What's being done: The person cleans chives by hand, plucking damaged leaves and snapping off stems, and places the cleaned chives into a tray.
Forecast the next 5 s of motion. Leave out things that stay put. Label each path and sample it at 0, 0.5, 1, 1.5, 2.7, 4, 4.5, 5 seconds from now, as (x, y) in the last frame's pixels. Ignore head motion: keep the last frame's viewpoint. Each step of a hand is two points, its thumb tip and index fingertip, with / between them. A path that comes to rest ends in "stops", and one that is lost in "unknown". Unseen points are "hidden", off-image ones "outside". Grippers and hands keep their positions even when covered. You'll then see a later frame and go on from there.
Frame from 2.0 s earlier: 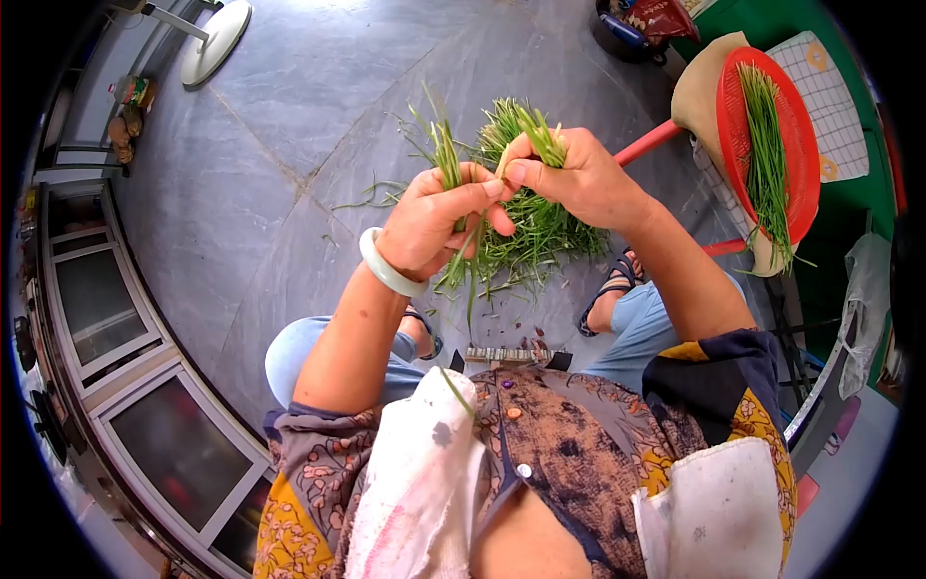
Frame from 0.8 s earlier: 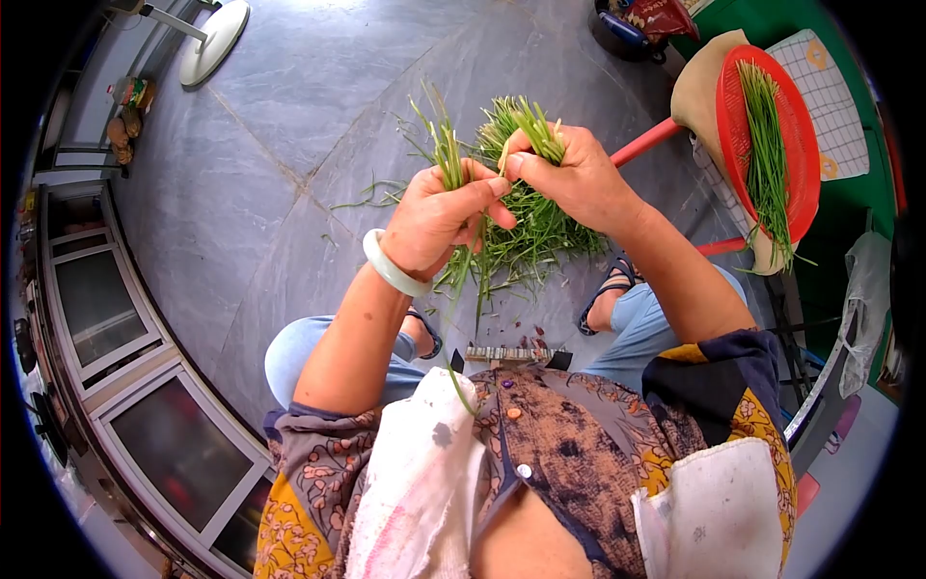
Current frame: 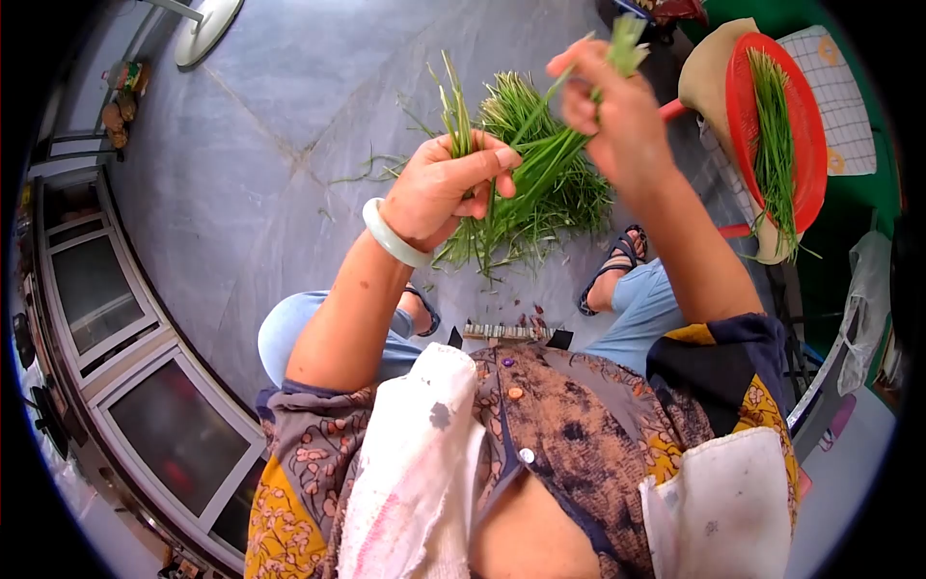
small bunch of untrimmed chives: (463, 151) (469, 150) (491, 146) (499, 156) (465, 124) (483, 128) (472, 133) (441, 119)
bunch of cleaned chives: (579, 133) (704, 80) (575, 110) (606, 87) (592, 115) (584, 104) (663, 79) (702, 78)
left hand: (505, 152)/(512, 160) (507, 164)/(515, 164) (506, 163)/(531, 150) (513, 161)/(531, 172) (505, 126)/(518, 117) (504, 132)/(523, 149) (492, 143)/(500, 163) (461, 122)/(477, 138)
right hand: (578, 53)/(565, 71) (784, 38)/(773, 42) (524, 104)/(516, 119) (554, 65)/(540, 78) (550, 63)/(544, 79) (547, 70)/(544, 82) (717, 20)/(706, 15) (755, 28)/(743, 25)

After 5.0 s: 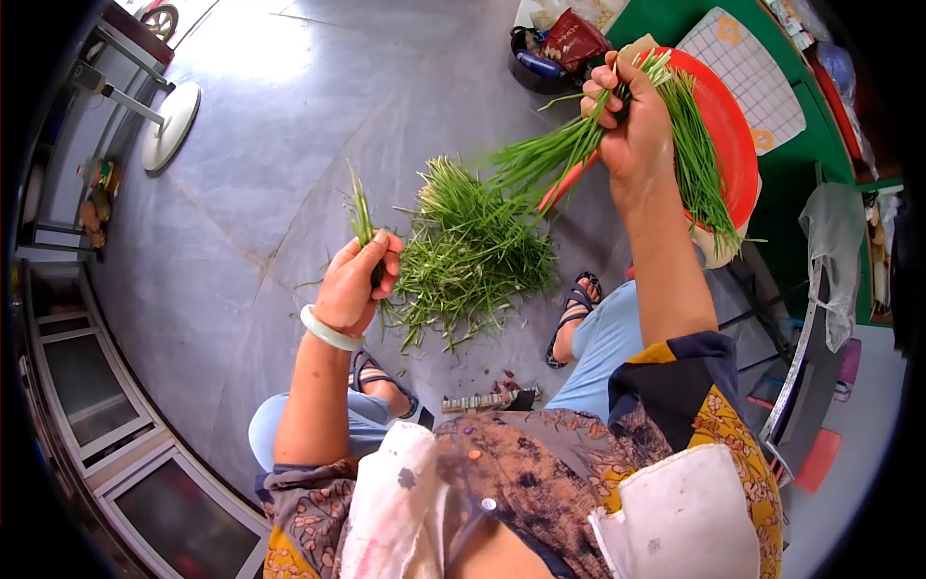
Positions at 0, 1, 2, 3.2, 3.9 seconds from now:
small bunch of untrimmed chives: (365, 234) (385, 245) (376, 242) (407, 269) (344, 246)
bunch of cleaned chives: (582, 133) (467, 221) (471, 213) (495, 196) (528, 178)
left hand: (382, 234)/(397, 245) (422, 252)/(429, 246) (384, 237)/(426, 234) (424, 264)/(447, 266) (342, 223)/(358, 216)
right hand: (623, 59)/(611, 62) (442, 166)/(434, 198) (440, 173)/(436, 192) (478, 121)/(468, 130) (530, 99)/(511, 110)

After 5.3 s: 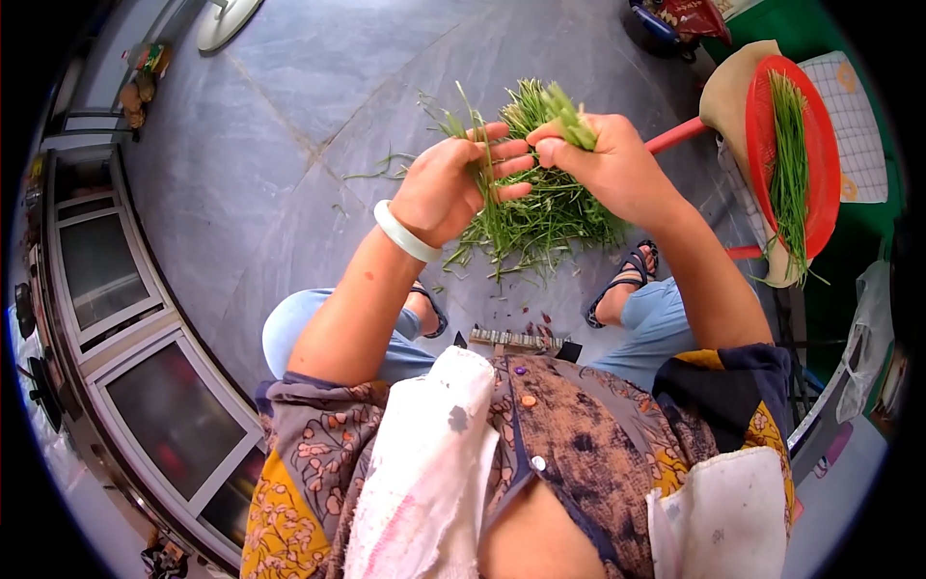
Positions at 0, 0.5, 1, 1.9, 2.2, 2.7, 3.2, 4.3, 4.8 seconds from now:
small bunch of untrimmed chives: (483, 166) (515, 164) (495, 197) (457, 179) (453, 169) hidden hidden hidden hidden
bunch of cleaned chives: (582, 142) (582, 124) (602, 153) (617, 181) (585, 169) (589, 165) (575, 157) (560, 231) (552, 243)
left hand: (481, 141)/(512, 130) (531, 171)/(553, 169) (483, 130)/(541, 148) (454, 158)/(471, 155) (449, 153)/(461, 152) (451, 133)/(450, 126) (586, 176)/(601, 165) (588, 216)/(598, 224) (585, 205)/(593, 217)
right hand: (549, 144)/(540, 147) (538, 122)/(537, 128) (565, 99)/(565, 113) (589, 135)/(582, 150) (535, 138)/(531, 142) (553, 96)/(535, 117) (557, 100)/(538, 131) (600, 100)/(548, 107) (562, 163)/(533, 148)

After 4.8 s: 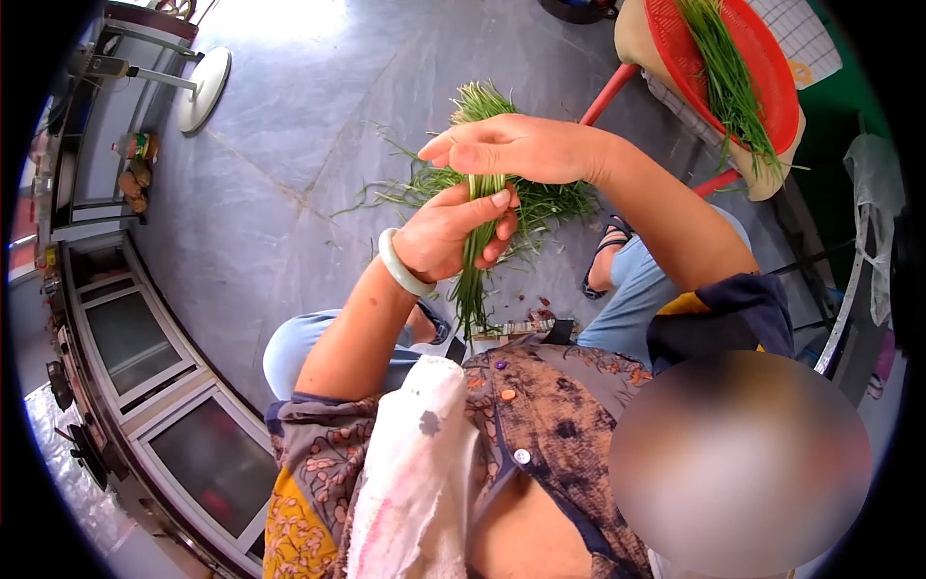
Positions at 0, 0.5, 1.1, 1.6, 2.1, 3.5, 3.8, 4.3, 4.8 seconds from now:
bunch of cleaned chives: (479, 239) (466, 202) (464, 192) (438, 169) (423, 165) (331, 147) (313, 134) (311, 134) (427, 108)
left hand: (500, 192)/(515, 201) (488, 168)/(504, 166) (485, 162)/(495, 158) (413, 106)/(437, 110) (337, 98)/(348, 98) (219, 120)/(225, 119) (196, 117)/(207, 112) (231, 85)/(251, 83) (396, 39)/(426, 50)
right hand: (451, 161)/(439, 154) (480, 133)/(479, 140) (476, 133)/(473, 138) (463, 109)/(435, 143) (449, 194)/(446, 213) (485, 191)/(489, 216) (496, 156)/(497, 172) (491, 226)/(489, 203) (437, 146)/(421, 65)

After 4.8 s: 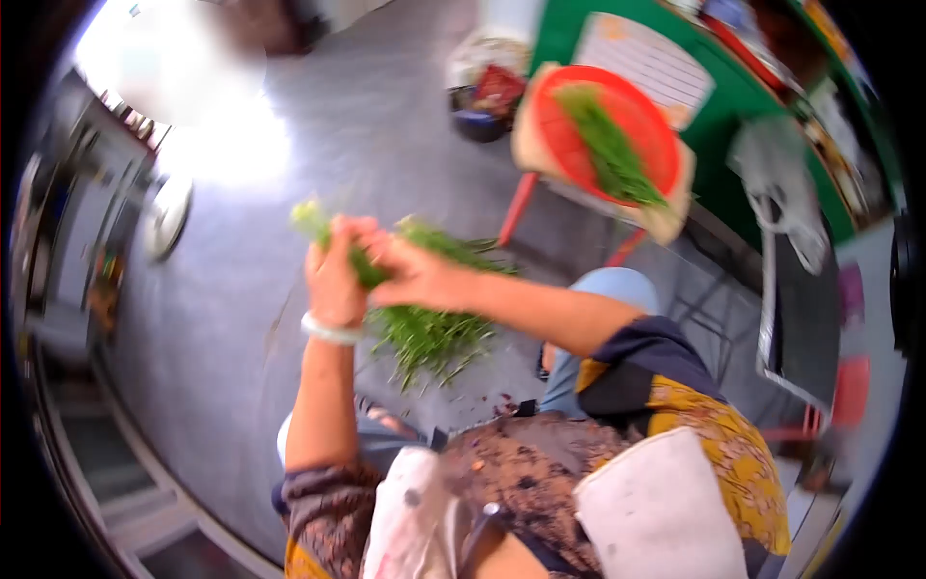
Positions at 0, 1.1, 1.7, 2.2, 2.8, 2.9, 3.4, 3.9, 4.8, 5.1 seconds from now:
bunch of cleaned chives: (365, 268) (600, 143) (608, 146) stops
thick bunch of untrimmed chives: hidden (443, 264) (443, 264) (443, 264) (443, 264) (443, 264) (424, 260) (437, 251) stops
left hand: (337, 220)/(359, 226) (366, 229)/(380, 226) (363, 228)/(380, 225) (284, 228)/(298, 231) (247, 255)/(266, 242) (251, 261)/(269, 246) (252, 255)/(271, 247) (264, 252)/(279, 247) (271, 252)/(286, 246) (274, 250)/(288, 247)
right hand: (376, 298)/(357, 236) (583, 109)/(588, 121) (595, 117)/(605, 109) (572, 88)/(568, 99) (414, 240)/(426, 229) (411, 243)/(432, 224) (388, 252)/(415, 232) (406, 236)/(409, 237) stops

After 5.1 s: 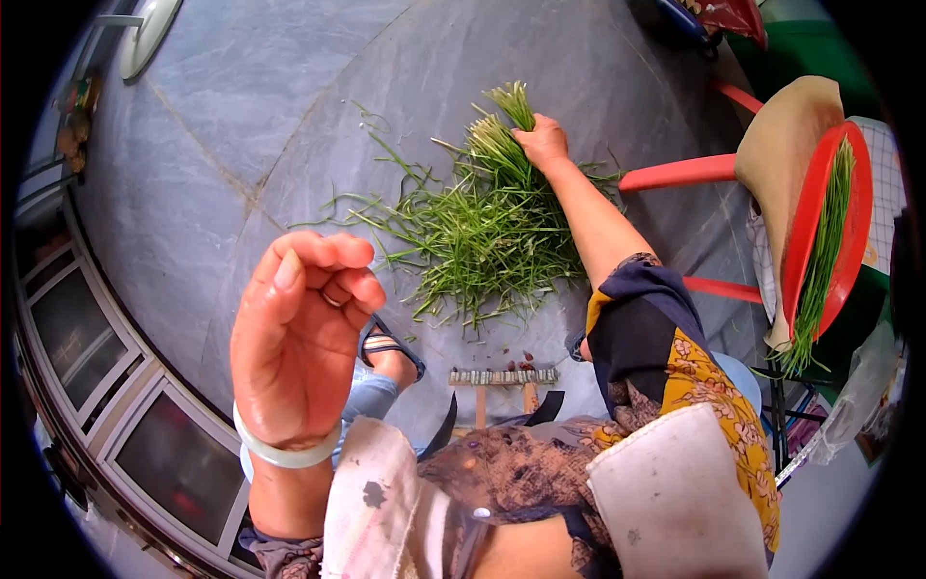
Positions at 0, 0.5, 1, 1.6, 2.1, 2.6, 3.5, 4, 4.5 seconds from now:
thick bunch of untrimmed chives: (535, 145) (539, 145) (572, 157) (495, 161) (512, 164) (636, 200) (546, 370) (526, 414) (484, 386)
left hand: (281, 275)/(324, 249) (280, 282)/(323, 255) (275, 304)/(319, 272) (266, 313)/(308, 285) (270, 312)/(316, 284) (274, 426)/(324, 405) (534, 576)/(586, 504) outside/(565, 567) outside/(537, 569)
right hand: (518, 130)/(526, 123) (518, 129)/(522, 123) (546, 136)/(551, 131) (471, 155)/(470, 152) (478, 145)/(476, 130) (634, 191)/(631, 176) (481, 559)/(490, 518) outside outside/(608, 567)

